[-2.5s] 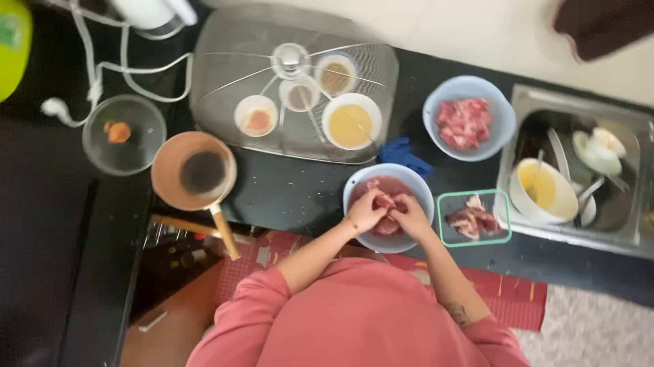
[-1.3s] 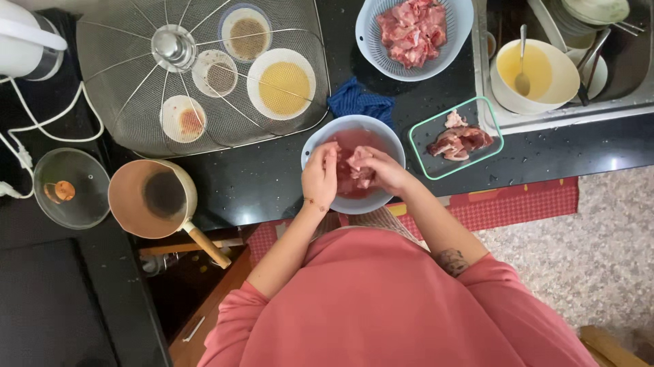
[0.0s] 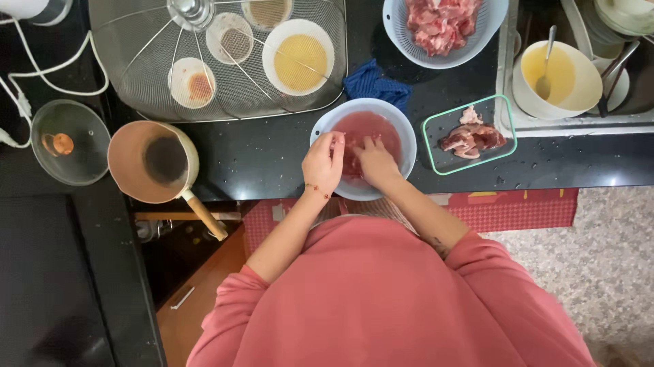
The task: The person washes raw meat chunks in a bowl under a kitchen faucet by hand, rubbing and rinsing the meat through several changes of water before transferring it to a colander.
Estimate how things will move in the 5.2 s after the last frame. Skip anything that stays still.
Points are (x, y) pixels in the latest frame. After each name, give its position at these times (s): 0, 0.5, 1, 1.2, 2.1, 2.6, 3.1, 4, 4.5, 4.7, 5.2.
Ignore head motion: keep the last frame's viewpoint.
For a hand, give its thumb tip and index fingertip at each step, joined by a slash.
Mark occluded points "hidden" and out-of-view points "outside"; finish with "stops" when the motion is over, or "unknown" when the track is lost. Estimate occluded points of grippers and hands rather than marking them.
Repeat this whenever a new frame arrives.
light blue plastic bowl: (364, 149) (364, 149) (364, 149) (362, 149) (368, 146) (530, 59) outside outside (468, 90) (428, 129) (433, 93)
light blue plastic colander: (445, 16) (445, 16) (445, 16) (445, 16) (445, 16) (445, 16) (445, 16) (445, 16) (445, 16) (453, 17) outside
pile of raw meat chunks: (441, 22) (441, 22) (441, 22) (441, 22) (441, 22) (441, 22) (441, 22) (441, 22) (441, 22) (448, 26) outside
handful of raw meat pieces: (357, 153) (369, 150) (441, 42) hidden hidden hidden hidden hidden hidden hidden hidden
left hand: (343, 138)/(341, 141) (342, 133)/(346, 138) (352, 155)/(349, 141) (336, 159)/(324, 132) (343, 174)/(333, 163) (492, 104)/(473, 91) (531, 14)/(513, 6) outside (470, 139)/(437, 139) (436, 173)/(409, 169) (425, 135)/(395, 128)
right hand: (366, 162)/(355, 153) (370, 151)/(366, 140) (425, 56)/(439, 48) (432, 51)/(453, 27) (560, 217)/(565, 216) (591, 259)/(589, 257) (627, 227)/(625, 224) (647, 147)/(643, 145) (525, 72)/(516, 66) (456, 46)/(451, 49) (565, 28)/(565, 4)

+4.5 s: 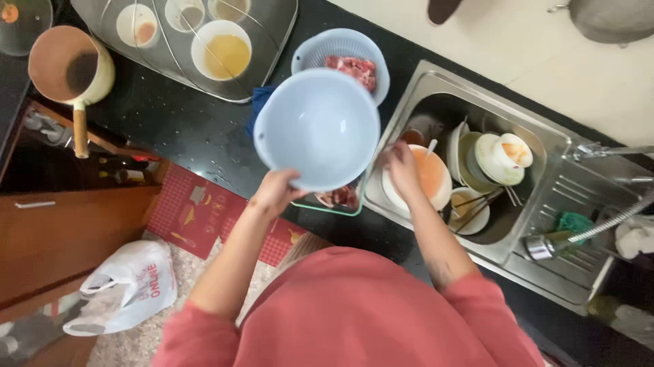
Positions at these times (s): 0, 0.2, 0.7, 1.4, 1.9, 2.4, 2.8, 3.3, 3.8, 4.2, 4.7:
light blue plastic bowl: (318, 129) (275, 143) (307, 125) (426, 196) (424, 213) (412, 212) (463, 241) (470, 246) (472, 251) (477, 253) (478, 258)
light blue plastic colander: (341, 63) (341, 75) (390, 89) (537, 193) (514, 172) (369, 84) stops
pile of raw meat chunks: (353, 70) (344, 85) (396, 89) (424, 199) (422, 214) (403, 213) (463, 243) (476, 247) (475, 249) (481, 255) (486, 259)
chrome faucet handle: (582, 151) (582, 151) (582, 151) (582, 151) (582, 151) (582, 151) (582, 151) (573, 142) (583, 152) stops
left hand: (302, 168)/(293, 163) (262, 180)/(257, 174) (286, 155)/(275, 141) (398, 204)/(398, 186) (394, 224)/(389, 209) (384, 231)/(382, 214) (436, 244)/(431, 226) (447, 255)/(441, 245) (443, 258)/(439, 249) (449, 258)/(437, 240) (443, 258)/(437, 239)
right hand: (387, 151)/(386, 144) (347, 104)/(356, 111) (414, 127)/(426, 113) (535, 233)/(583, 214) (522, 202)/(522, 207) (388, 112)/(418, 105) (645, 222)/(646, 218) (555, 143)/(588, 128) (574, 178)/(584, 169) (471, 247)/(483, 232) (473, 256)/(496, 255)

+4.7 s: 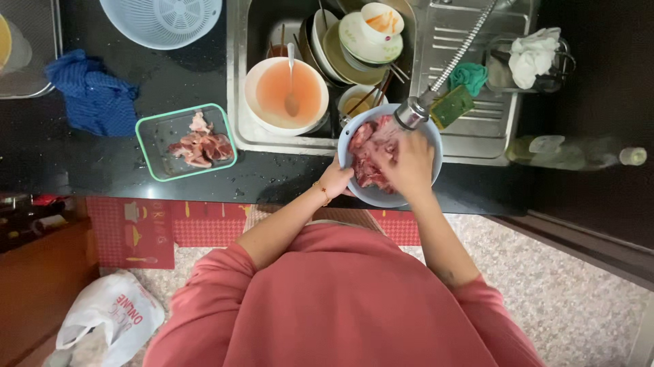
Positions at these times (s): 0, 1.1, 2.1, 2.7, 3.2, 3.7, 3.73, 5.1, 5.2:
light blue plastic bowl: (389, 155) (369, 136) (370, 138) (371, 137) (376, 145) (378, 149) (378, 150) (375, 161) (375, 161)
pile of raw meat chunks: (375, 153) (362, 137) (362, 138) (360, 139) (359, 148) (367, 153) (367, 154) (375, 169) (375, 167)
left hand: (353, 171)/(347, 154) (347, 164)/(337, 142) (337, 160)/(328, 144) (340, 158)/(330, 138) (343, 160)/(334, 143) (348, 162)/(334, 136) (348, 162)/(334, 136) (369, 160)/(378, 131) (368, 147)/(371, 121)
right hand: (371, 155)/(395, 144) (375, 118)/(374, 119) (388, 114)/(379, 124) (348, 148)/(374, 123) (356, 164)/(353, 121) (381, 139)/(391, 142) (374, 143)/(388, 144) (378, 154)/(393, 142) (375, 160)/(397, 139)

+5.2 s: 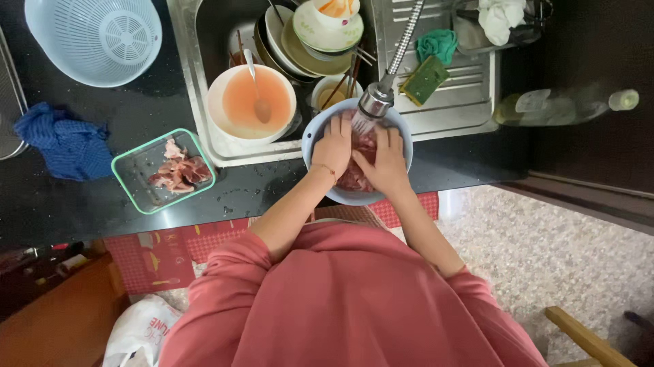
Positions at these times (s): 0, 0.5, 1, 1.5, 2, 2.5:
left hand: (349, 140)/(347, 113) (354, 136)/(357, 126) (369, 181)/(384, 135) (370, 160)/(361, 138) (356, 156)/(349, 136) (367, 155)/(355, 129)
right hand: (354, 154)/(373, 127) (370, 154)/(375, 133) (413, 114)/(409, 95) outside outside (381, 166)/(390, 160)

